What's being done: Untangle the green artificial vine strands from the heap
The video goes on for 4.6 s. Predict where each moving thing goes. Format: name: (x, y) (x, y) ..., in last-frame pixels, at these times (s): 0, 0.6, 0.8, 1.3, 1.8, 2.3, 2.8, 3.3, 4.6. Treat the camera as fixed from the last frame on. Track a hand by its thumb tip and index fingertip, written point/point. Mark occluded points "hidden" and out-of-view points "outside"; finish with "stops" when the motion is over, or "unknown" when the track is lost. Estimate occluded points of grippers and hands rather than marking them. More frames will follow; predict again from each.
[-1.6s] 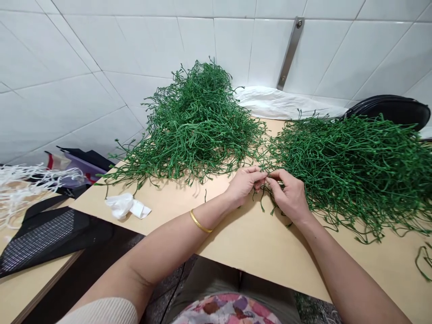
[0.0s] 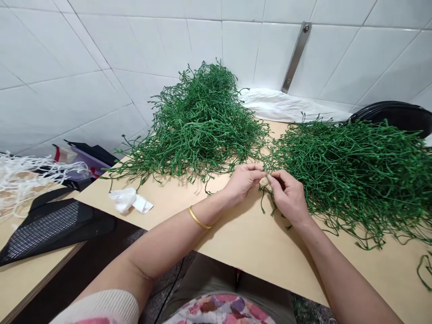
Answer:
green artificial vine strands: (265, 179) (254, 184) (261, 175) (266, 181) (266, 180) (262, 185) (270, 178) (269, 179) (268, 186)
left hand: (270, 175)/(262, 176) (264, 162)/(258, 167) (265, 166)/(256, 169) (272, 176)/(262, 179) (272, 173)/(261, 178) (267, 167)/(262, 175) (274, 176)/(263, 179) (272, 176)/(266, 175) (275, 175)/(266, 180)
right hand: (270, 177)/(268, 183) (253, 201)/(263, 210) (269, 185)/(269, 186) (272, 182)/(267, 179) (269, 181)/(267, 179) (266, 191)/(264, 198) (278, 179)/(272, 171) (276, 180)/(271, 179) (274, 184)/(275, 192)

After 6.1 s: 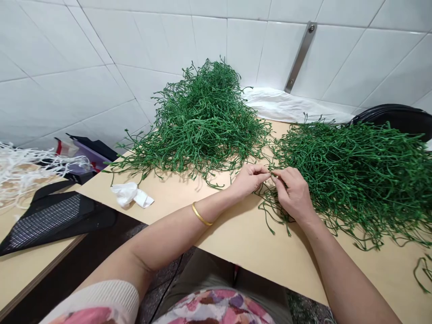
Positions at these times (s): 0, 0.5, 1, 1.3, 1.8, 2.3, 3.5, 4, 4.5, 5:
green artificial vine strands: (270, 176) (269, 177) (281, 184) (262, 179) (267, 178) (271, 177) (270, 176) (270, 181) (274, 181) (274, 184)
left hand: (273, 176)/(270, 179) (275, 176)/(268, 180) (284, 182)/(277, 186) (272, 165)/(269, 172) (273, 174)/(270, 180) (273, 176)/(272, 179) (272, 174)/(272, 174) (278, 184)/(275, 187) (277, 183)/(274, 184) (280, 186)/(278, 190)
right hand: (275, 178)/(270, 175) (272, 178)/(268, 173) (284, 174)/(284, 188) (293, 169)/(293, 175) (286, 173)/(281, 170) (276, 180)/(273, 176) (288, 173)/(280, 169) (273, 177)/(269, 177) (279, 178)/(275, 181) (277, 177)/(277, 186)

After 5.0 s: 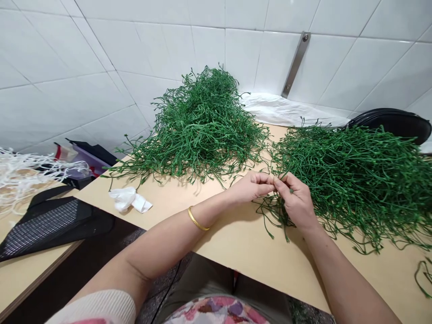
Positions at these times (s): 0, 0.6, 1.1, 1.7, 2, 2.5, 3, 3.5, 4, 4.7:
green artificial vine strands: (273, 188) (259, 190) (266, 183) (269, 182) (268, 181) (268, 181) (272, 185) (281, 190) (240, 131) (236, 122)
left hand: (278, 190)/(276, 194) (270, 180)/(267, 184) (270, 179)/(270, 179) (271, 183)/(271, 188) (272, 179)/(270, 187) (271, 186)/(270, 191) (271, 189)/(271, 194) (283, 199)/(283, 205) (256, 108)/(266, 118) (227, 89)/(258, 116)
right hand: (276, 181)/(275, 190) (285, 179)/(285, 168) (278, 183)/(274, 165) (272, 186)/(264, 175) (271, 183)/(265, 168) (270, 183)/(268, 173) (274, 181)/(269, 185) (283, 177)/(279, 180) (277, 182)/(276, 178) (252, 203)/(247, 184)

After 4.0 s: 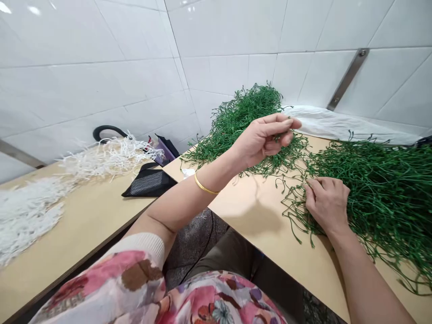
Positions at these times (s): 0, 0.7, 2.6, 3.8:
green artificial vine strands: (280, 135) (279, 129) (295, 129) hidden
left hand: (295, 121)/(301, 127) (276, 108)/(295, 126) (307, 128)/(307, 125) unknown
right hand: (307, 187)/(307, 184) (280, 198)/(277, 182) (269, 203)/(273, 188) (292, 189)/(296, 182)

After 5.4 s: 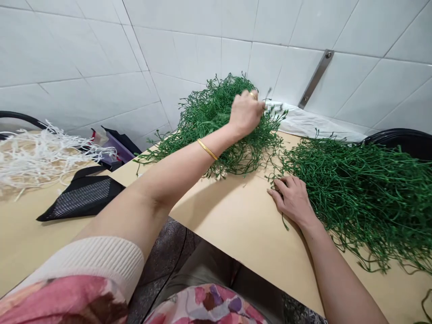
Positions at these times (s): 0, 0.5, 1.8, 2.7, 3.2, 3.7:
left hand: (262, 108)/(263, 113) (254, 171)/(254, 164) (241, 164)/(240, 169) (245, 171)/(239, 172) (260, 176)/(258, 174) (266, 164)/(262, 155)
right hand: (272, 190)/(273, 185) (272, 190)/(275, 183) (289, 179)/(287, 177) (279, 149)/(272, 156) (284, 146)/(281, 143) (289, 114)/(285, 123)

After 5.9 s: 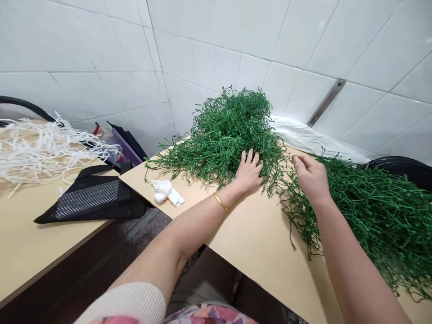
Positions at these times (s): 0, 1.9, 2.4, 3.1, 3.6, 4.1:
small bunch of green vines: hidden hidden (363, 149) (265, 217) (281, 232) (255, 209)
left hand: (265, 178)/(263, 162) (255, 163)/(256, 153) (275, 181)/(273, 159) (256, 155)/(254, 152) (255, 196)/(247, 199) (269, 180)/(269, 179)

